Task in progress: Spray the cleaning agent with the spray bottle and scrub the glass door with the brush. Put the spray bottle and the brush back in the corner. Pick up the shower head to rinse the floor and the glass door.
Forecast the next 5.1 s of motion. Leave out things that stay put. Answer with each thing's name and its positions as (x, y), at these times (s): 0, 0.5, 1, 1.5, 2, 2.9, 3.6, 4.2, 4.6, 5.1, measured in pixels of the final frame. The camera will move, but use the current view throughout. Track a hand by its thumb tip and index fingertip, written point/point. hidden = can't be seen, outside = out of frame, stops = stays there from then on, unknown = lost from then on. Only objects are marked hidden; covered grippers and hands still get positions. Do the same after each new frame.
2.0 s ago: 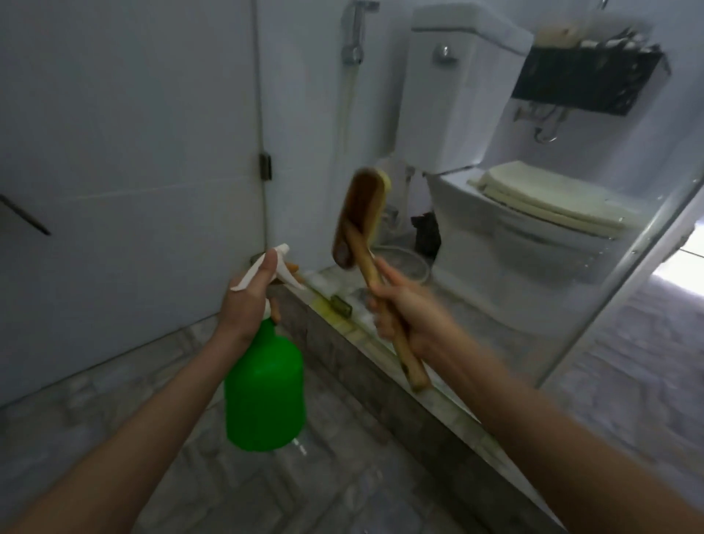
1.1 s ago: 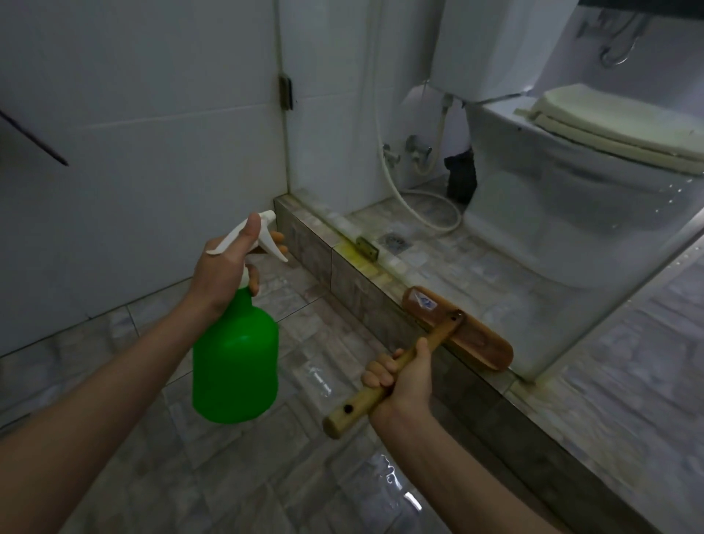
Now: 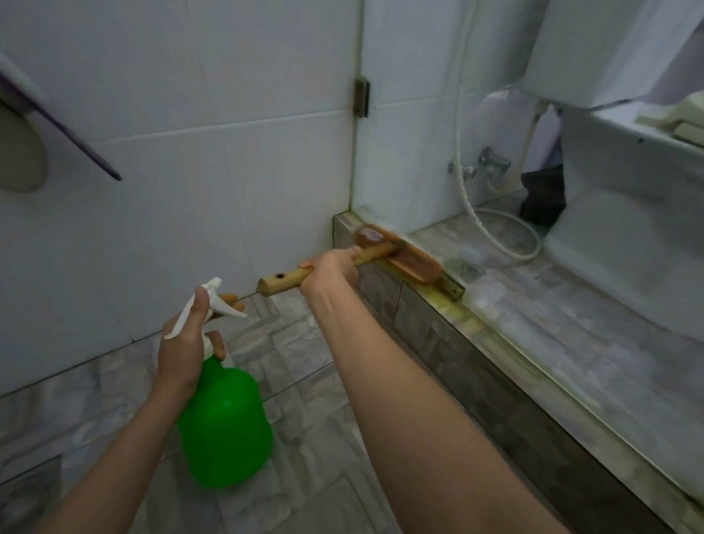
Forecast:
green spray bottle: (224, 416) (208, 457) outside hidden hidden hidden hidden hidden hidden hidden
wooden scrub brush: (372, 255) (354, 304) (178, 357) hidden hidden hidden hidden hidden hidden hidden
left hand: (196, 287)/(219, 276) (193, 314)/(211, 304) (68, 451)/(88, 455) unknown
right hand: (355, 244)/(323, 257) (350, 288)/(340, 310) (259, 375)/(243, 385) unknown

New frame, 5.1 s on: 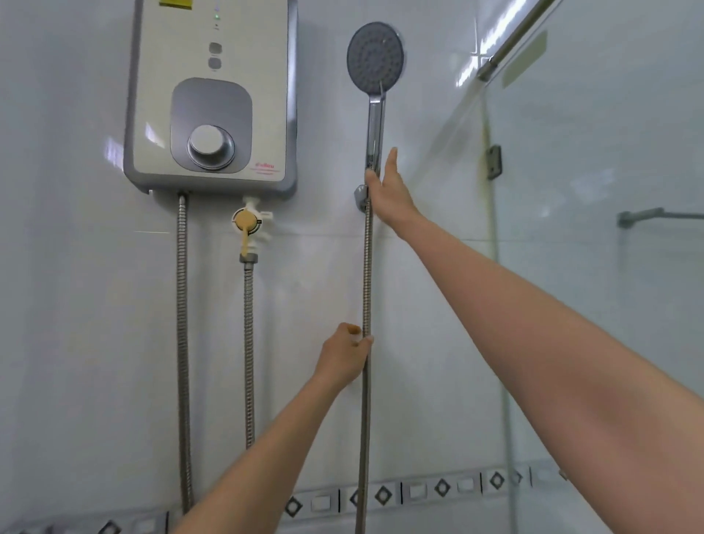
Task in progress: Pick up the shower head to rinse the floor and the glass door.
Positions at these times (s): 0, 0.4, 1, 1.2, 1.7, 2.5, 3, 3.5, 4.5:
chrome handheld shower head: (376, 90) (377, 79) (388, 196) (389, 355) (391, 518) (469, 451) (665, 411) outside outside
flexible metal shower hose: (364, 440) (363, 423) outside outside outside outside outside outside (414, 357)
left hand: (371, 334)/(359, 331) (367, 328)/(364, 334) (337, 424)/(346, 444) (254, 529)/outside outside outside outside (386, 470)/(400, 493) (410, 373)/(419, 380)
right hand: (364, 171)/(392, 153) (377, 144)/(376, 150) (411, 248)/(403, 241) (416, 417)/(425, 390) outside (515, 495)/(506, 478) outside outside outside

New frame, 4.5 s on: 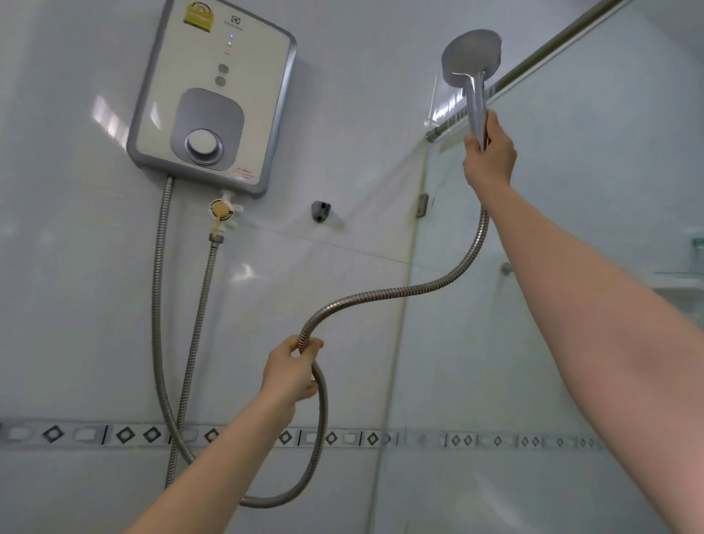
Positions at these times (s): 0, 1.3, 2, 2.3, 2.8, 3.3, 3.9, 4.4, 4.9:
chrome handheld shower head: (474, 79) outside outside outside hidden outside (568, 182) (489, 269) (463, 425)
flexible metal shower hose: (313, 322) (415, 530) outside hidden hidden hidden outside outside outside
left hand: (316, 338)/(321, 344) outside outside outside unknown
right hand: (475, 135)/(481, 114) outside outside unknown

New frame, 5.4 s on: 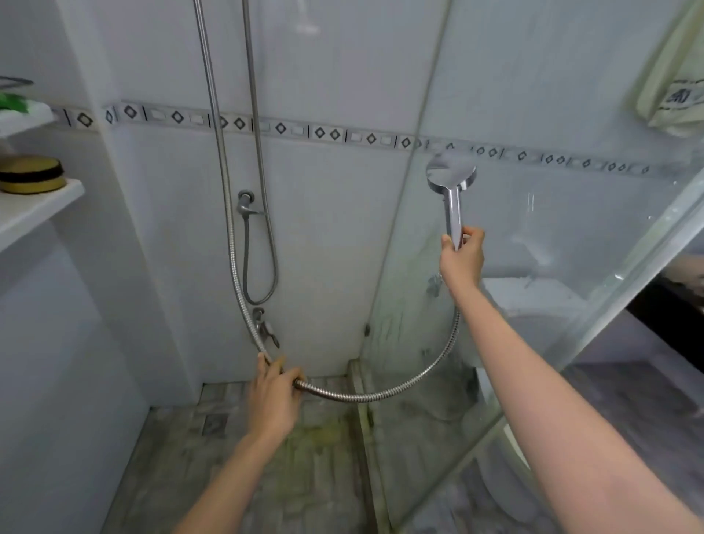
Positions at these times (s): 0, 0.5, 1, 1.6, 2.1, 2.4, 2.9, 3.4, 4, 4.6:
chrome handheld shower head: (452, 189) (475, 303) (479, 379) (465, 509) (412, 504) (407, 494) (406, 464) (408, 428) (426, 514) outside
flexible metal shower hose: (306, 386) (309, 426) (318, 441) (297, 481) (275, 482) (269, 474) (274, 468) (277, 449) (296, 476) (276, 478)
left hand: (299, 386)/(302, 385) (289, 426)/(300, 405) (309, 402)/(270, 362) (294, 441)/(292, 431) (275, 454)/(275, 445) (268, 450)/(270, 441) (274, 446)/(274, 439) (287, 446)/(286, 440) (305, 480)/(306, 475) (282, 473)/(283, 468)
right hand: (447, 239)/(457, 236) (467, 369)/(484, 358) (475, 442)/(475, 447) outside outside/(376, 533) (368, 533)/(373, 520) (374, 500)/(375, 489) (383, 460)/(385, 449) outside/(389, 531) outside

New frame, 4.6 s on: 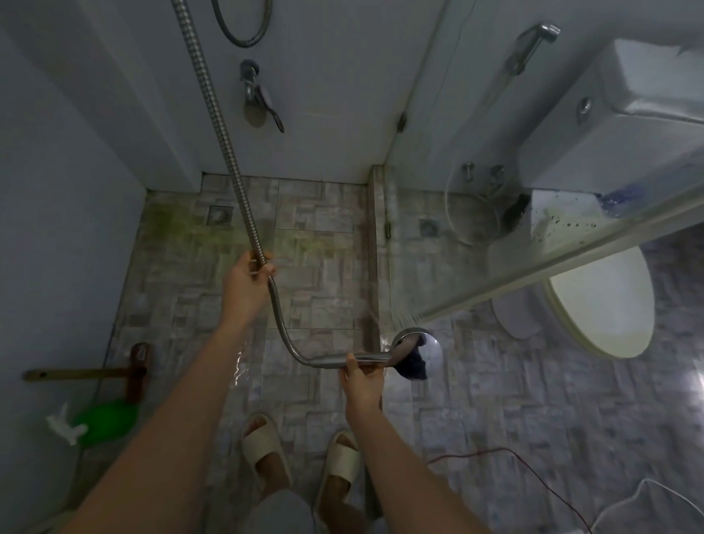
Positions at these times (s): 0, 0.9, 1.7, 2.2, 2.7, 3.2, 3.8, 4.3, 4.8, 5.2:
chrome handheld shower head: (403, 356) (407, 272) (371, 327) (304, 362) (227, 349) (153, 353) (147, 315) (154, 269) (153, 224) (149, 198)
flexible metal shower hose: (264, 270) (240, 255) (202, 282) (141, 302) (50, 296) outside outside outside outside outside
left hand: (270, 265)/(271, 260) (251, 268)/(253, 260) (210, 294)/(210, 286) (146, 317)/(144, 307) (45, 309)/(44, 299) outside outside outside outside outside
right hand: (345, 357)/(359, 354) (354, 290)/(365, 281) (318, 335)/(329, 326) (257, 372)/(259, 370) (184, 364)/(183, 363) (110, 365)/(108, 366) (102, 337)/(98, 336) (114, 297)/(115, 291) (113, 256)/(118, 249) (115, 240)/(119, 230)

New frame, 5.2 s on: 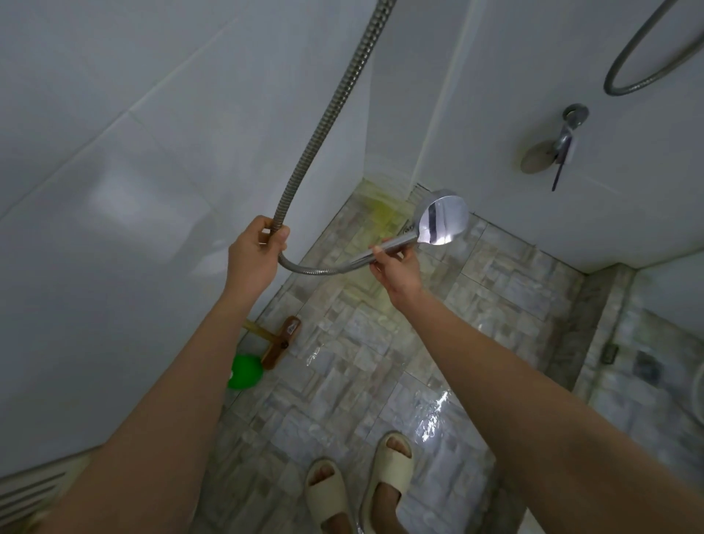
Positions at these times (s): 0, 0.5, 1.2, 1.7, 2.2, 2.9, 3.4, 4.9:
chrome handheld shower head: (430, 226) (451, 225) (386, 241) (358, 357) (392, 392) (447, 423) (479, 388) (356, 360)
flexible metal shower hose: (279, 217) (308, 221) (273, 203) (274, 215) (302, 224) (349, 240) (362, 239) (259, 211)
left hand: (285, 227)/(284, 235) (314, 232)/(313, 236) (274, 213)/(277, 215) (274, 222)/(277, 224) (301, 233)/(302, 233) (354, 252)/(351, 253) (366, 253)/(363, 252) (261, 223)/(267, 217)
right hand: (374, 251)/(382, 242) (395, 250)/(407, 240) (335, 270)/(344, 264) (311, 345)/(312, 344) (348, 363)/(349, 362) (397, 383)/(401, 383) (425, 370)/(433, 369) (307, 348)/(306, 349)

